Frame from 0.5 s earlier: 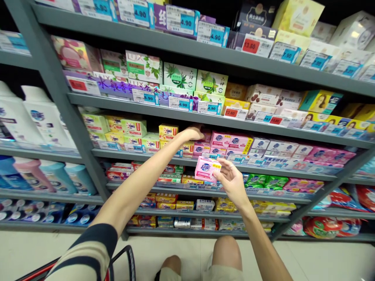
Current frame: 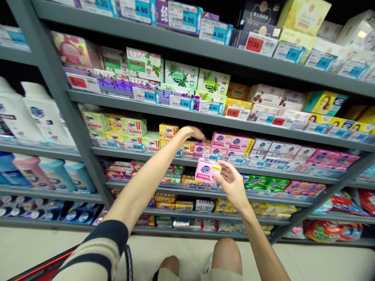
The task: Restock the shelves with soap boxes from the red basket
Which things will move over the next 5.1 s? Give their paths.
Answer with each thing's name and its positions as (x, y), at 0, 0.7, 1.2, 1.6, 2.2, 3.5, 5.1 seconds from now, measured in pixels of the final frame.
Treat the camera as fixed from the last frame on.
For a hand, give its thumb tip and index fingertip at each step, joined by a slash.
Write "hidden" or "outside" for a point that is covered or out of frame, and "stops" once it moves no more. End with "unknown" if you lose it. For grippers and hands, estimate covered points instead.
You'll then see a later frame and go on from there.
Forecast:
pink soap box: (208, 171) (205, 172) (205, 173) (204, 172) (195, 174) (201, 136) (204, 139)
left hand: (207, 142)/(204, 141) (208, 143)/(209, 139) (205, 142)/(210, 139) (207, 137)/(208, 136) (194, 174)/(192, 164) (197, 137)/(197, 125) (203, 143)/(200, 126)
right hand: (214, 174)/(217, 162) (212, 175)/(215, 163) (211, 175)/(214, 163) (209, 176)/(213, 163) (205, 182)/(208, 166) (205, 140)/(205, 129) (209, 141)/(210, 129)

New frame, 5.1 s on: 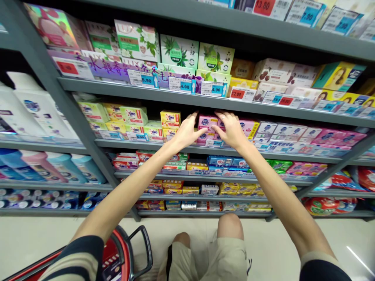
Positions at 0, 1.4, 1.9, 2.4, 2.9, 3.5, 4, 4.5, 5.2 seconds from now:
yellow OMO soap bar: hidden hidden hidden hidden hidden outside (126, 271) (175, 228) hidden
left hand: (207, 129)/(203, 111) (204, 133)/(203, 113) (203, 132)/(202, 114) (159, 216)/(165, 200) outside outside unknown
right hand: (213, 126)/(213, 113) (221, 135)/(223, 117) (221, 134)/(223, 117) (230, 221)/(227, 209) (213, 239)/(211, 232) outside outside (178, 233)/(179, 218) unknown

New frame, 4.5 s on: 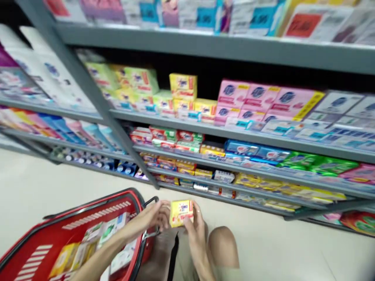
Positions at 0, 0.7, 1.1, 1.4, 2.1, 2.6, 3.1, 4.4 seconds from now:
yellow OMO soap bar: (182, 212) hidden hidden hidden hidden hidden hidden (198, 124)

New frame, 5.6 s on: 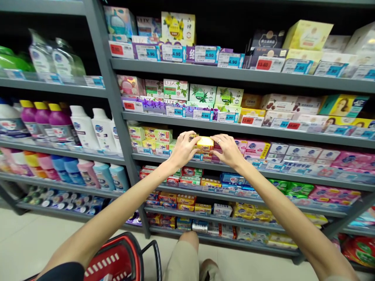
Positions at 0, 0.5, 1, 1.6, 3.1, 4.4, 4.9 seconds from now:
left hand: (198, 148)/(201, 138) (199, 146)/(201, 135) (200, 144)/(202, 135) (200, 144)/(202, 136) (190, 142)/(190, 131) (195, 147)/(195, 135) (152, 193)/(155, 181)
right hand: (213, 150)/(209, 138) (211, 148)/(209, 135) (211, 146)/(210, 136) (211, 145)/(211, 136) (206, 143)/(206, 134) (205, 149)/(205, 136) (221, 217)/(219, 207)

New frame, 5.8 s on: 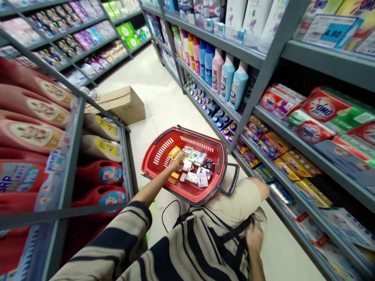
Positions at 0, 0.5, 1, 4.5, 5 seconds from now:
right hand: (250, 223)/(250, 215) (254, 228)/(253, 220) (259, 220)/(260, 215) unknown

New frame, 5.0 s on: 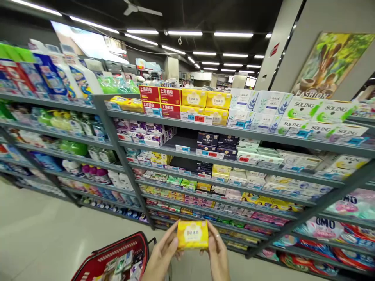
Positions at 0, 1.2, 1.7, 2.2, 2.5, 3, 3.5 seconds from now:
yellow soap box with white label: (193, 234) (189, 237) (182, 211) (199, 169) (203, 151) (165, 240) (166, 237)
left hand: (179, 231)/(180, 218) (179, 233)/(181, 228) (170, 209)/(174, 205) (186, 168)/(188, 160) (189, 153)/(190, 143) (154, 240)/(154, 239) (154, 236)/(155, 234)
right hand: (210, 230)/(206, 218) (201, 239)/(202, 229) (193, 214)/(198, 204) (210, 176)/(214, 162) (214, 157)/(218, 143) (175, 236)/(179, 230) (175, 236)/(180, 228)

